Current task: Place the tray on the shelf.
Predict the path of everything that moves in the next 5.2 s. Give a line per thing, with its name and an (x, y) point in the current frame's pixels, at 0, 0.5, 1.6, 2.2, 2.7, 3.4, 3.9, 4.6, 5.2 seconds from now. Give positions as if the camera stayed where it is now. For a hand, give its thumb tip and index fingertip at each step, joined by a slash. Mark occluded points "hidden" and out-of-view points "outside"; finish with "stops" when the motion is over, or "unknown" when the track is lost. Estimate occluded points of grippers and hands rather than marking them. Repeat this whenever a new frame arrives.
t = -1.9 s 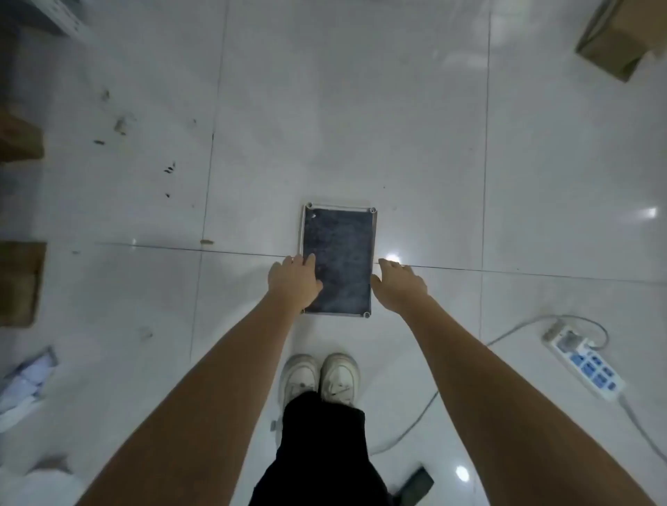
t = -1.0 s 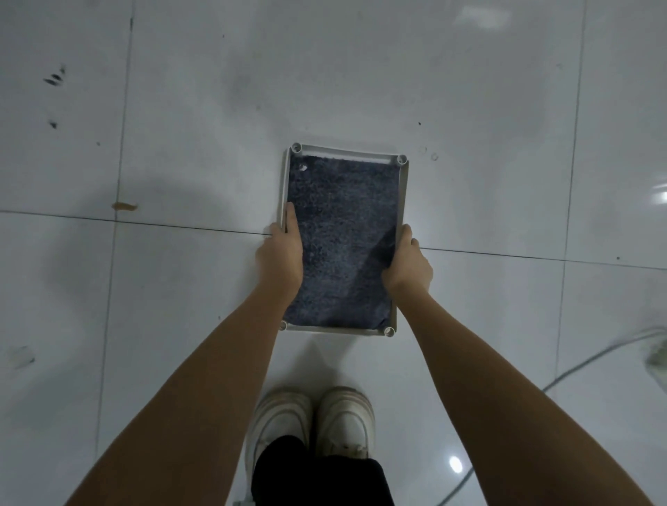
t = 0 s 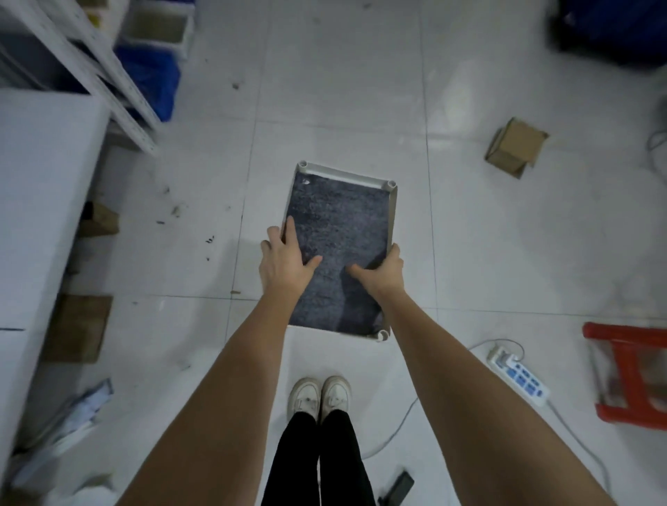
white tray with dark gray liner: (339, 251) (344, 88) outside outside outside outside outside outside outside
left hand: (317, 251)/(286, 213) (326, 101)/(248, 40) unknown
right hand: (347, 262)/(383, 247) (355, 118)/(440, 72) unknown

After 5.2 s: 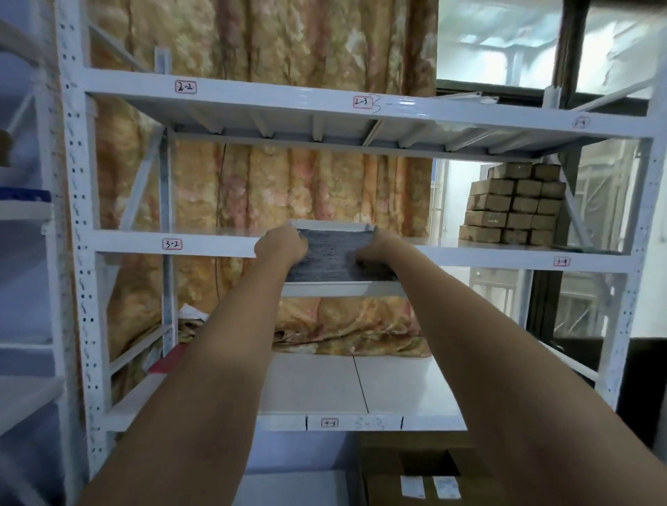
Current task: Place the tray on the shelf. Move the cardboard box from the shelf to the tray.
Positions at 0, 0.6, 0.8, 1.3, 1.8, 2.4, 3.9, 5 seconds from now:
white tray with dark gray liner: (333, 257) (333, 225) (332, 220) (329, 224) (325, 235) stops
left hand: (302, 233)/(289, 239) (311, 211)/(303, 217) (311, 205)/(302, 209) (311, 214)/(306, 217) (306, 223)/(301, 227) (309, 207)/(300, 208) (502, 228)/(496, 227) (526, 178)/(521, 170)
right hand: (354, 257)/(375, 234) (350, 227)/(359, 222) (350, 221)/(357, 217) (342, 224)/(351, 219) (336, 229)/(345, 225) (340, 211)/(348, 210) (523, 233)/(531, 223) (543, 192)/(549, 182)

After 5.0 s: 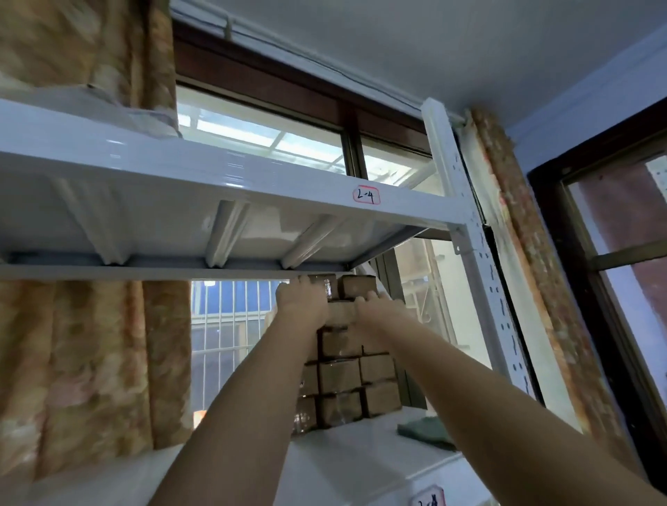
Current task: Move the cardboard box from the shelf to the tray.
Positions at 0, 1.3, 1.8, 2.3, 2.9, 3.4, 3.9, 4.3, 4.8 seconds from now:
small cardboard box with white and yellow label: (322, 287) (324, 289) (324, 287) (324, 290) (319, 286) (319, 310) (232, 353) hidden hidden
small cardboard box with white label: (357, 286) (357, 287) (356, 286) (360, 292) (367, 288) (381, 314) (331, 351) outside hidden
left hand: (319, 298)/(312, 284) (340, 279)/(316, 282) (341, 271)/(316, 272) (351, 273)/(316, 271) (350, 293)/(297, 278) (358, 314)/(314, 303) (309, 372)/(185, 336) unknown
right hand: (352, 319)/(359, 301) (338, 280)/(363, 272) (338, 276)/(363, 265) (345, 278)/(374, 256) (349, 299)/(390, 276) (356, 321)/(399, 305) (292, 370)/(351, 328) outside/(85, 295) unknown

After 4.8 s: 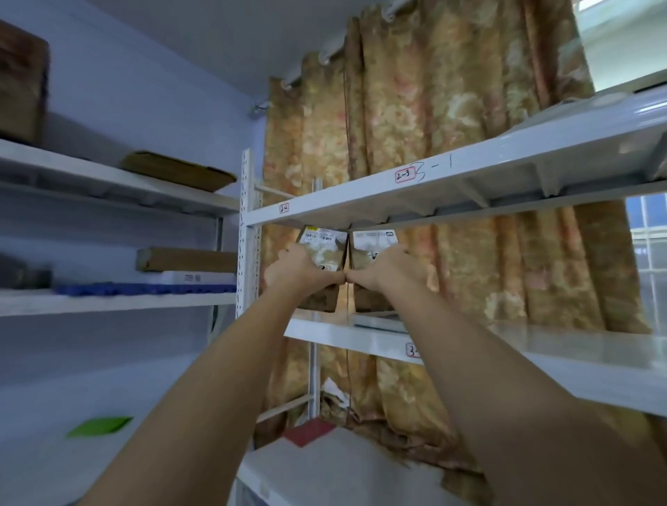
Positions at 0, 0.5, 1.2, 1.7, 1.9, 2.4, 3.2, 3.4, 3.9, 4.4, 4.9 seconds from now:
small cardboard box with white and yellow label: (321, 267) (306, 274) (364, 273) (397, 284) (395, 294) (397, 304) (398, 308) stops
small cardboard box with white label: (374, 268) (359, 271) (415, 272) (454, 283) (462, 294) (462, 307) (458, 315) stops
left hand: (358, 274)/(310, 263) (334, 271)/(301, 270) (386, 270)/(370, 267) (409, 275)/(403, 272) (410, 283)/(405, 284) (413, 295)/(409, 295) (402, 304)/(409, 297) (403, 302)/(411, 294) (404, 305)/(411, 297) (411, 286)/(413, 283) (434, 295)/(434, 300)
right hand: (340, 265)/(410, 246) (322, 264)/(370, 255) (374, 269)/(413, 262) (409, 271)/(435, 280) (406, 280)/(437, 293) (414, 287)/(434, 303) (426, 311)/(437, 295) (427, 311)/(433, 297) (430, 314)/(435, 298) (426, 284)/(440, 275) (444, 297)/(465, 296)

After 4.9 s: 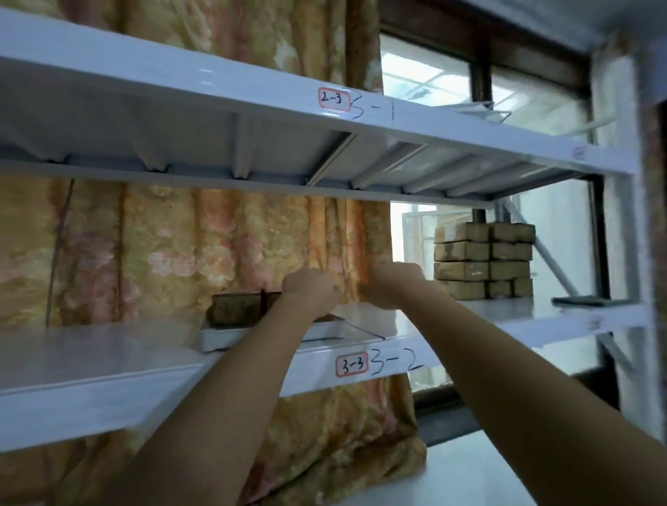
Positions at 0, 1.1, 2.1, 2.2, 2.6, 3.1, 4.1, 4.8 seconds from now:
small cardboard box with torn label patch: (464, 233) (464, 233) (464, 233) (464, 233) (464, 233) (457, 231) (461, 219) (472, 214)
small plain brown cardboard box: (503, 233) (503, 233) (503, 233) (503, 233) (503, 233) (498, 233) (499, 232) (517, 225)
left hand: (336, 282)/(323, 289) (538, 262)/(525, 269) (497, 235)/(489, 231) (490, 230)/(480, 224) (485, 222)/(470, 215) (484, 224)/(459, 221) (484, 224)/(459, 208) (493, 228)/(473, 210)
right hand: (358, 283)/(368, 280) (602, 254)/(597, 254) (517, 239)/(513, 236) (515, 231)/(510, 225) (494, 219)/(494, 211) (486, 221)/(484, 220) (486, 224)/(483, 220) (510, 217)/(506, 217)

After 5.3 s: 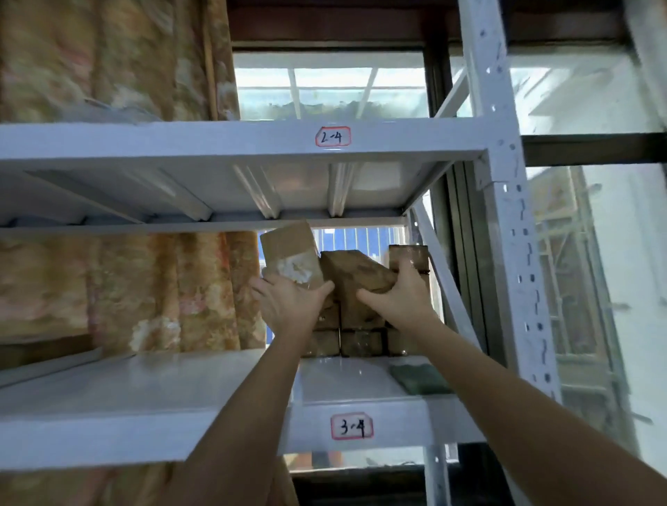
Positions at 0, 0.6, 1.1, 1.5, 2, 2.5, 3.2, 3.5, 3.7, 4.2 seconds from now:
small cardboard box with torn label patch: (295, 263) (250, 300) outside outside outside outside outside outside outside outside
small plain brown cardboard box: (361, 285) (342, 302) (97, 302) outside outside outside (5, 294) outside outside outside
left hand: (331, 283)/(271, 278) (288, 342)/(221, 309) (15, 355)/outside outside outside outside outside outside outside outside
right hand: (352, 291)/(384, 266) (320, 344)/(375, 302) (12, 364)/(162, 299) outside outside outside outside/(43, 286) outside/(37, 277) outside/(40, 284) outside/(28, 289)

